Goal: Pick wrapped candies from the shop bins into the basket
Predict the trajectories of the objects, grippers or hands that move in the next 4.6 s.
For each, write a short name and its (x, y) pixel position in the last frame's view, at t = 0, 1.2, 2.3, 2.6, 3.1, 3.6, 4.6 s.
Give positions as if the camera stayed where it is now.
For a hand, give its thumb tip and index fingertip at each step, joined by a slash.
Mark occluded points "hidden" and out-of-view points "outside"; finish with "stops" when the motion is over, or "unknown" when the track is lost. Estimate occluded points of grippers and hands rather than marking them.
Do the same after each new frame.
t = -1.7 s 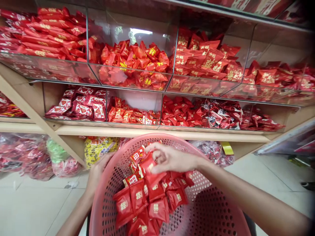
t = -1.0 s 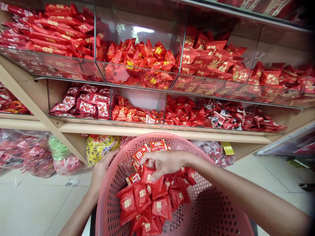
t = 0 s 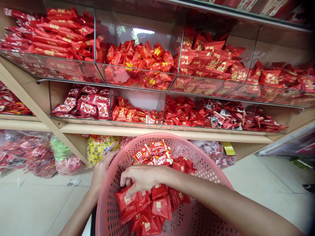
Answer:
pink perforated plastic basket: (171, 197) (164, 184) (174, 198) stops
left hand: (117, 163)/(121, 154) (118, 164)/(120, 153) (163, 150)/(161, 156) (164, 150)/(158, 158) (155, 148)/(151, 158) (160, 152)/(159, 162) (117, 150)/(118, 151)
right hand: (128, 199)/(122, 188) (201, 116)/(202, 117) (186, 161)/(177, 148) (175, 156)/(175, 164) (174, 156)/(173, 163) (174, 147)/(171, 147) (186, 206)/(182, 195)

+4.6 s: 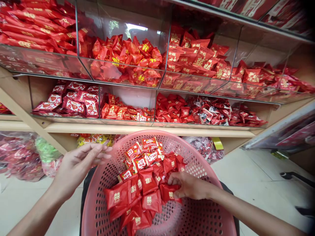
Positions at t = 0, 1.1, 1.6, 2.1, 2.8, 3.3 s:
pink perforated plastic basket: (157, 193) (157, 188) (156, 182) (155, 167) (154, 162) (154, 162)
red candy packet with gold emblem: (170, 194) (167, 186) stops
left hand: (105, 148)/(107, 149) (101, 155)/(100, 156) (94, 152)/(102, 148) (113, 147)/(114, 140) (110, 141)/(116, 140) (115, 148)/(117, 140)
right hand: (175, 199)/(172, 189) (171, 182)/(177, 182) (178, 176)/(185, 179) (197, 119)/(194, 120) (190, 116)/(185, 112) (190, 118)/(184, 111)

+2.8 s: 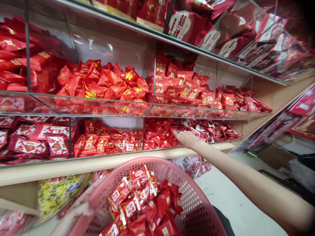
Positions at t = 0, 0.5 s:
left hand: (88, 187)/(96, 181) (93, 201)/(97, 181)

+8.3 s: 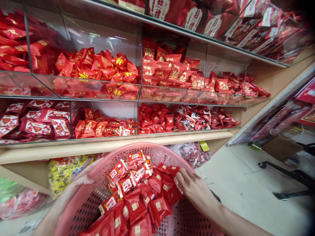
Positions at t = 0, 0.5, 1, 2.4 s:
pink perforated plastic basket: hidden hidden (141, 206) (142, 219)
small red candy packet: (173, 172) (172, 175) (173, 179) (173, 179)
right hand: (185, 179)/(179, 183) (187, 183)/(179, 184) (157, 128)/(165, 127) (168, 212)/(163, 213)

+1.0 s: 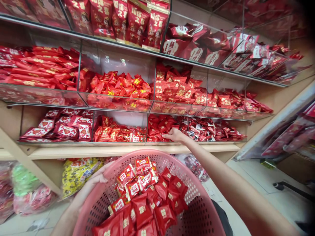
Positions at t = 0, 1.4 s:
pink perforated plastic basket: (149, 208) (149, 221)
right hand: (164, 137)/(171, 136) (173, 216)/(169, 216)

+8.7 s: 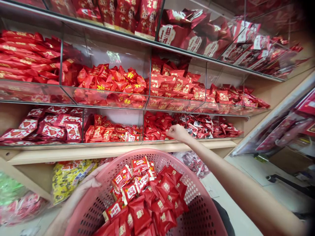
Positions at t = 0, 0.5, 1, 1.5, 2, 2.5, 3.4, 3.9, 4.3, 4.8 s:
pink perforated plastic basket: hidden (146, 211) (148, 216) (149, 221) (148, 223) (148, 219) (146, 213) (149, 219) (151, 226) (154, 235)
small red candy packet: hidden hidden (163, 129) (161, 180) (148, 195) (150, 199) stops
right hand: (168, 134)/(169, 136) (160, 139)/(158, 135) (167, 132)/(167, 133) (167, 187)/(171, 187) (153, 208)/(151, 208) (162, 163)/(169, 170) (161, 141)/(164, 135) unknown

